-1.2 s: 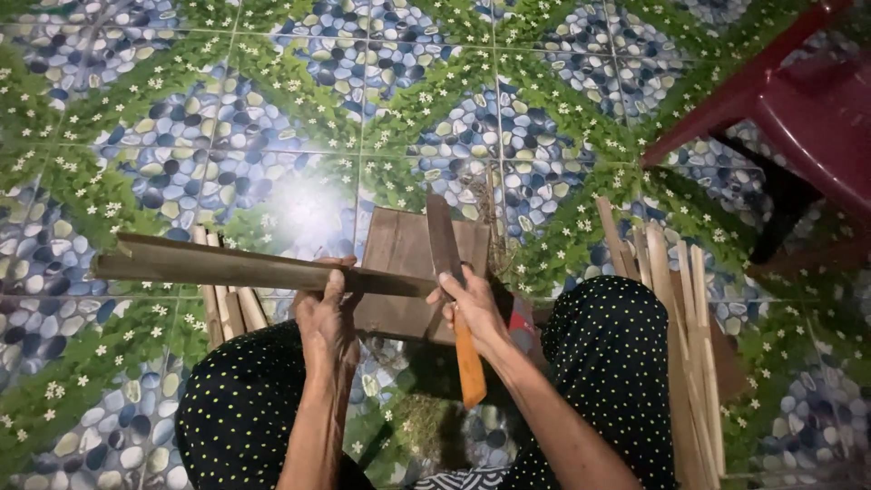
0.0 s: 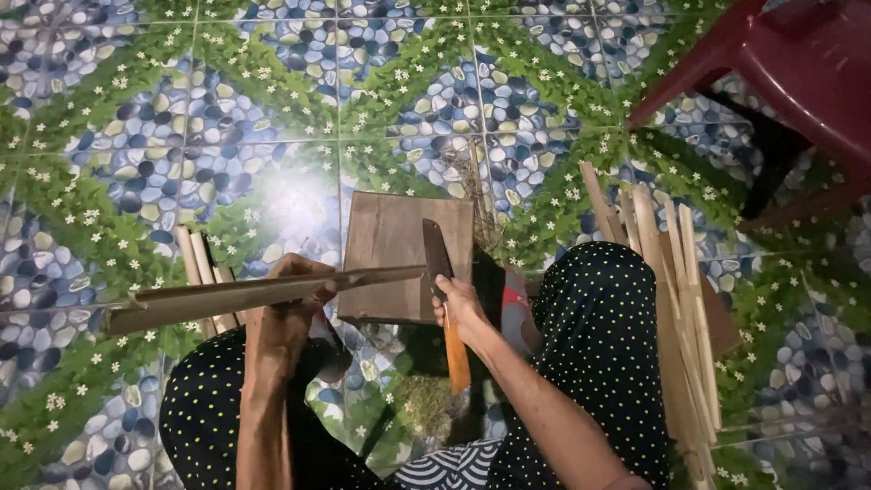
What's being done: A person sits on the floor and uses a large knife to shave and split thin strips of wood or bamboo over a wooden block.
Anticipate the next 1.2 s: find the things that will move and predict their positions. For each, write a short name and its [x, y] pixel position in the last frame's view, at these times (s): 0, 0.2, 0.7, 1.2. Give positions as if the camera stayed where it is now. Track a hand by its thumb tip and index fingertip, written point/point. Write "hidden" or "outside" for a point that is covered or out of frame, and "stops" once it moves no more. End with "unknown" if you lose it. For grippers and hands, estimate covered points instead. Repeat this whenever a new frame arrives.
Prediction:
large knife with orange handle: [445, 302] [443, 304] [440, 308] [425, 307]
right hand: [436, 278]/[435, 287] [434, 278]/[433, 288] [431, 279]/[434, 291] [410, 276]/[413, 290]

